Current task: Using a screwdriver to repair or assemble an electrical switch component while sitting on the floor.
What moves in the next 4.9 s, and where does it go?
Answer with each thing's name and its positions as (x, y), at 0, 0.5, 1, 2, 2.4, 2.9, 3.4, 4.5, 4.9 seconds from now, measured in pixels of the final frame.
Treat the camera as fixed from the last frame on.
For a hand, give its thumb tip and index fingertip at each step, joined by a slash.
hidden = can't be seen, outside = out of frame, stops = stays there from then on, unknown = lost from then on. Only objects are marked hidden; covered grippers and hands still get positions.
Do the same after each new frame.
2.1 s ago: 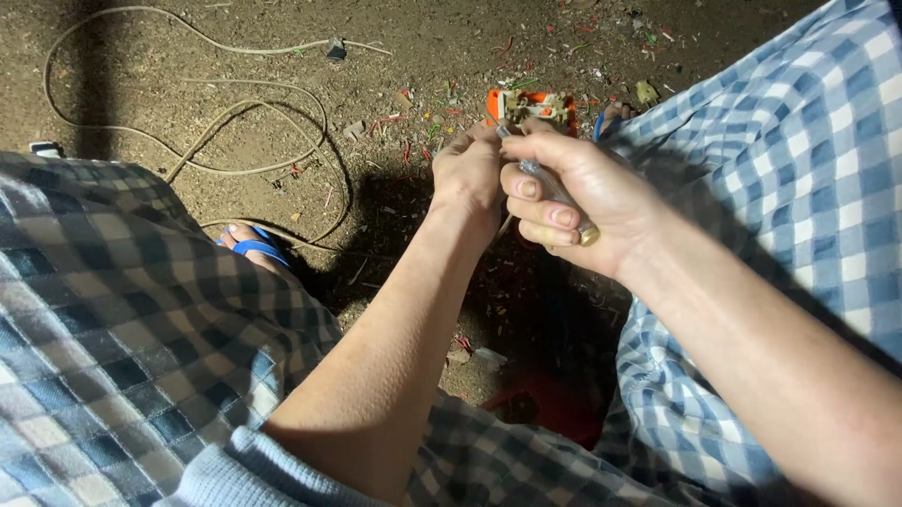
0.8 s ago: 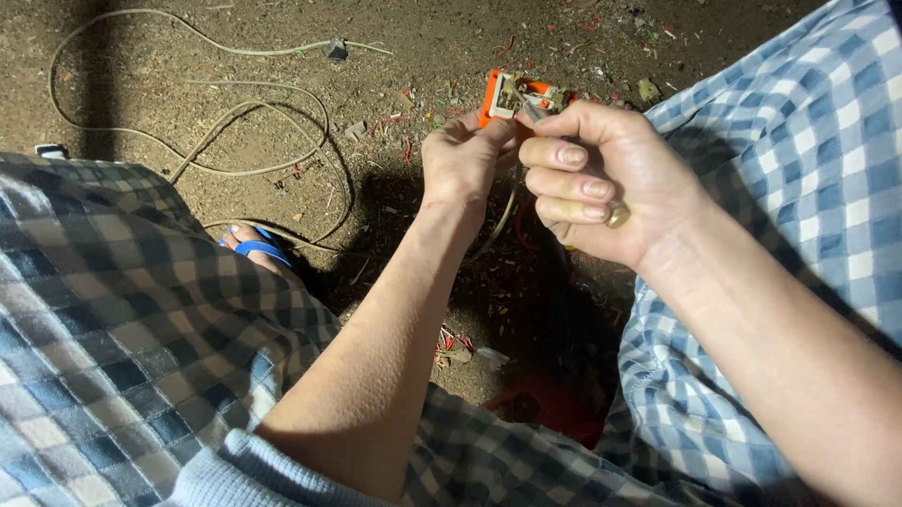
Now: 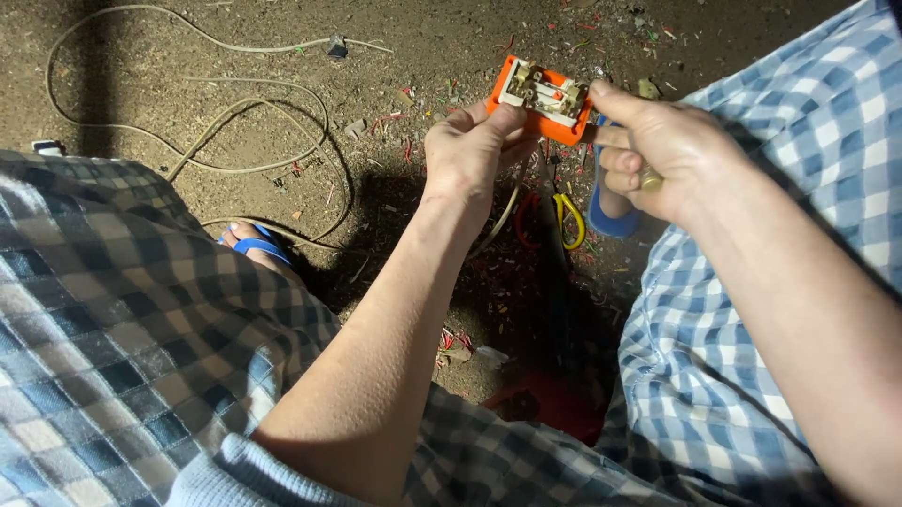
orange electrical socket base: (541, 100) (544, 95) (544, 98) (541, 105) (543, 101) (544, 98) (533, 99) (521, 97) (517, 80)
clear-handled tester screwdriver: (634, 148) (630, 133) (626, 132) (620, 136) (623, 132) (623, 131) (621, 157) (587, 118) (587, 114)
long beige power cable: (502, 220) (502, 215) (504, 213) (511, 194) (509, 205) (501, 205) (496, 211) (520, 204) (528, 228)
left hand: (516, 112)/(509, 107) (509, 114)/(510, 109) (513, 115)/(510, 111) (513, 121)/(508, 118) (517, 119)/(519, 114) (495, 100)/(512, 103) (485, 92)/(500, 93) (488, 88)/(510, 100) (495, 90)/(519, 95)
right hand: (596, 90)/(598, 111) (587, 107)/(605, 102) (586, 109)/(593, 106) (581, 125)/(590, 117) (581, 120)/(594, 99) (581, 123)/(594, 95) (599, 84)/(579, 106) (562, 127)/(547, 97) (569, 128)/(549, 106)

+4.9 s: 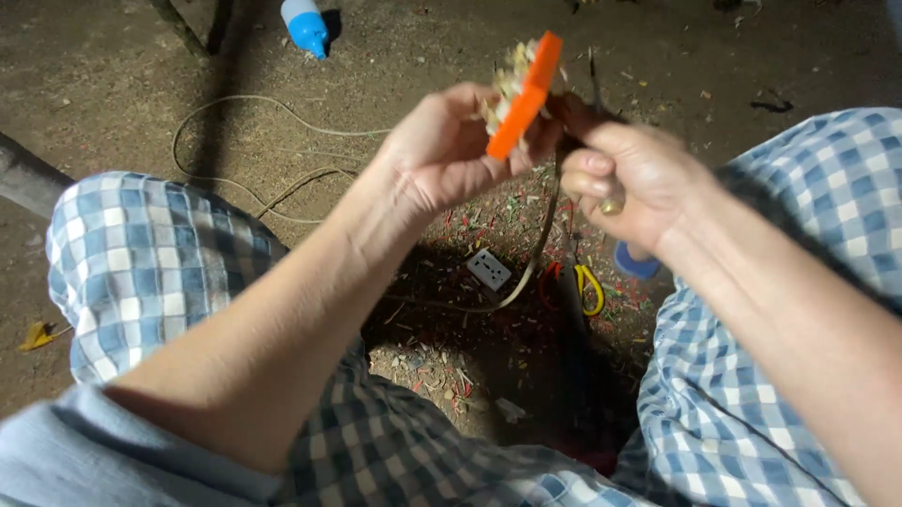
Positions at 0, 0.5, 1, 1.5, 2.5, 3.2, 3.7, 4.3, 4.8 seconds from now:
orange electrical socket base: (523, 94) (490, 96) (472, 100) (459, 115) (464, 128) (518, 127) (523, 124) (516, 125) (512, 131)
clear-handled tester screwdriver: (600, 127) (585, 137) (582, 179) (577, 89) (528, 99) (571, 140) (585, 136) (574, 142) (571, 141)
long beige power cable: (538, 246) (540, 249) (554, 243) (558, 234) (549, 233) (529, 230) stops
left hand: (496, 106)/(527, 109) (465, 85)/(504, 94) (466, 80)/(490, 75) (434, 56)/(494, 65) (418, 75)/(474, 87) (510, 95)/(514, 92) (509, 91)/(501, 89) (501, 87)/(493, 85) (503, 94)/(504, 92)
right hand: (579, 142)/(561, 120) (554, 111)/(535, 117) (539, 73)/(545, 81) (514, 76)/(518, 99) (479, 110)/(487, 115) (533, 66)/(519, 103) (557, 53)/(544, 79) (535, 72)/(517, 89) (531, 81)/(521, 100)

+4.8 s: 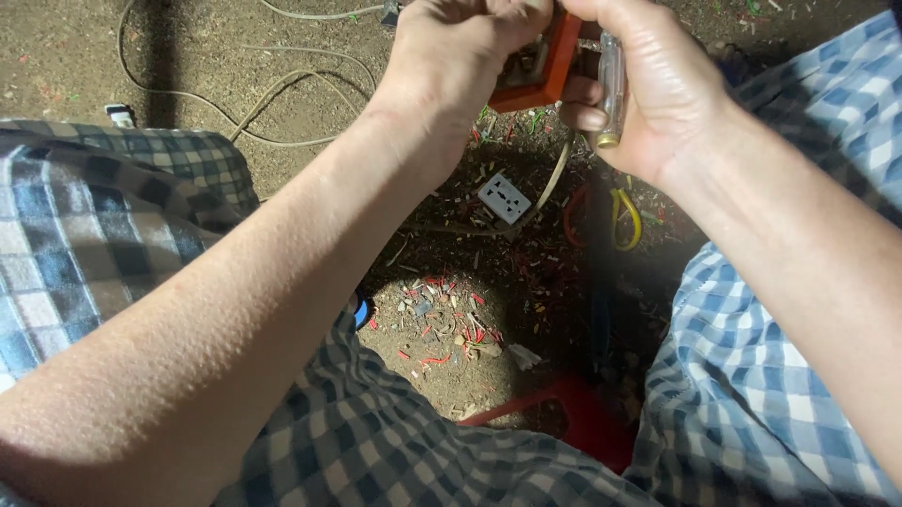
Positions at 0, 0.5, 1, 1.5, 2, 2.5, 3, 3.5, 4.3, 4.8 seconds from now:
orange electrical socket base: (541, 63) (538, 67) (537, 87) (541, 91) (541, 103) (534, 103) (527, 111) (532, 123) (525, 110) (516, 102)
clear-handled tester screwdriver: (610, 77) (615, 78) (621, 86) (622, 89) (613, 91) (614, 86) (601, 88) (583, 74) (587, 68) (585, 66)
left hand: (535, 13)/(536, 14) (540, 10)/(532, 25) (518, 54)/(519, 51) (489, 46)/(503, 22) (514, 79)/(524, 54) (523, 66)/(533, 48) (517, 65)/(518, 76) (511, 94)/(506, 124) (499, 75)/(497, 85) (486, 58)/(500, 74)
right hand: outside/(555, 26) (574, 5)/(562, 30) (563, 22)/(553, 55) (569, 30)/(564, 63) (562, 38)/(556, 72) (560, 34)/(554, 64) (550, 46)/(544, 77) (532, 87)/(536, 92) (533, 64)/(537, 84) (530, 55)/(530, 79)

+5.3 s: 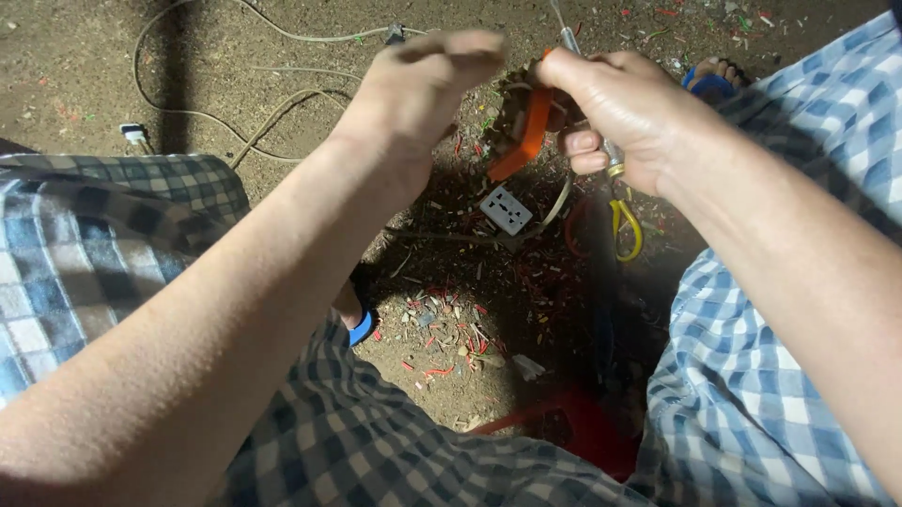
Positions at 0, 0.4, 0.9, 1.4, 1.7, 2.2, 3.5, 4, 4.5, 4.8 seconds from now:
clear-handled tester screwdriver: (586, 85) (588, 105) (592, 109) (591, 117) (590, 114) (589, 113) (588, 114) (581, 106) (596, 86) (594, 90)
left hand: (496, 63)/(502, 42) (501, 97)/(511, 78) (483, 78)/(492, 68) (504, 94)/(501, 79) (499, 94)/(501, 85) (505, 93)/(505, 75) (502, 87)/(508, 108) (489, 107)/(499, 121) (439, 70)/(448, 82) (497, 99)/(506, 79)
right hand: (539, 76)/(543, 106) (538, 81)/(543, 107) (545, 78)/(537, 98) (545, 84)/(544, 105) (542, 82)/(544, 104) (539, 88)/(542, 108) (535, 89)/(532, 113) (530, 99)/(529, 110) (540, 74)/(544, 95) (546, 76)/(549, 98)

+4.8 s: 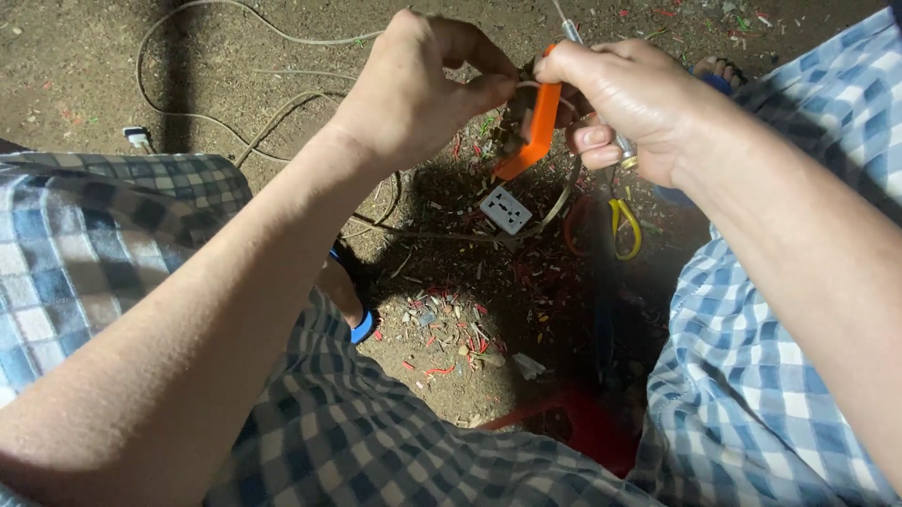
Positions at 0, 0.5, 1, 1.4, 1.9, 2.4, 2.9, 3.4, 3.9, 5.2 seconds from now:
orange electrical socket base: (531, 121) (531, 124) (527, 124) (538, 125) (539, 134) (539, 130) (571, 88) (555, 84) (559, 76) (537, 69)
clear-handled tester screwdriver: (595, 85) (593, 90) (589, 87) (601, 90) (598, 99) (601, 105) (651, 95) (641, 97) (638, 90) (630, 22)
left hand: (498, 94)/(507, 74) (498, 97)/(498, 77) (491, 101)/(497, 88) (507, 94)/(512, 70) (506, 100)/(509, 88) (518, 94)/(519, 103) (440, 30)/(457, 39) (506, 54)/(555, 107) (512, 61)/(533, 64) (486, 58)/(505, 57)
right hand: (547, 71)/(549, 93) (548, 74)/(549, 91) (543, 76)/(544, 94) (552, 76)/(555, 104) (554, 85)/(555, 109) (555, 83)/(553, 109) (598, 44)/(580, 63) (598, 45)/(583, 59) (593, 29)/(568, 48) (567, 27)/(578, 17)

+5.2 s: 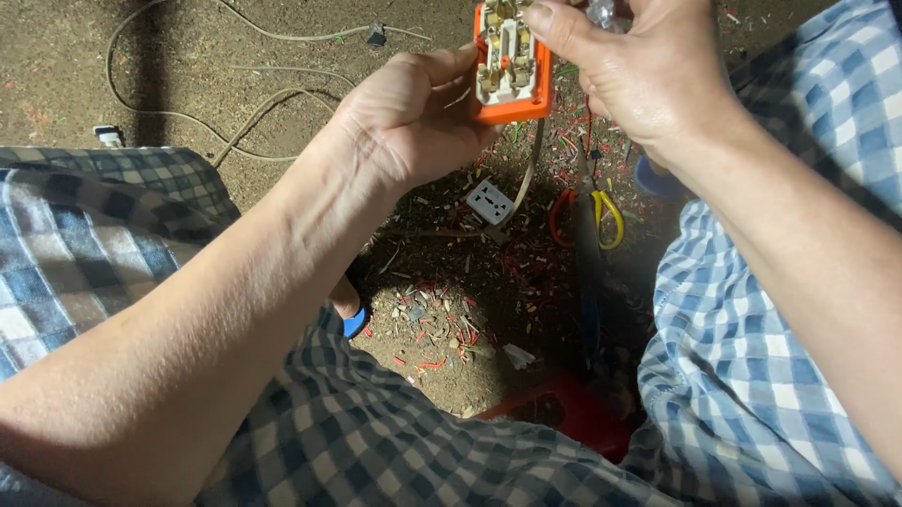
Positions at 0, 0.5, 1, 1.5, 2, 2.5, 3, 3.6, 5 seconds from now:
clear-handled tester screwdriver: (600, 14) (586, 11) (578, 15) (602, 101) (598, 98) (600, 90) (598, 99) (592, 72) (590, 26)
long beige power cable: (527, 180) (526, 186) (527, 184) (525, 178) (524, 180) (519, 177) (501, 174) (502, 166) (505, 169)
left hand: (461, 51)/(480, 51) (464, 62)/(481, 64) (462, 55)/(482, 62) (463, 48)/(481, 54) (460, 50)/(476, 52) (463, 44)/(472, 47) (466, 43)/(487, 35) (461, 28)/(486, 24) (468, 46)/(480, 51)
right hand: (540, 19)/(550, 10) (546, 26)/(554, 40) (530, 29)/(532, 27) (528, 1)/(533, 29) (526, 9)/(527, 28) (522, 4)/(525, 21) (522, 31)/(525, 32) (533, 8)/(533, 17) (534, 32)/(549, 54)

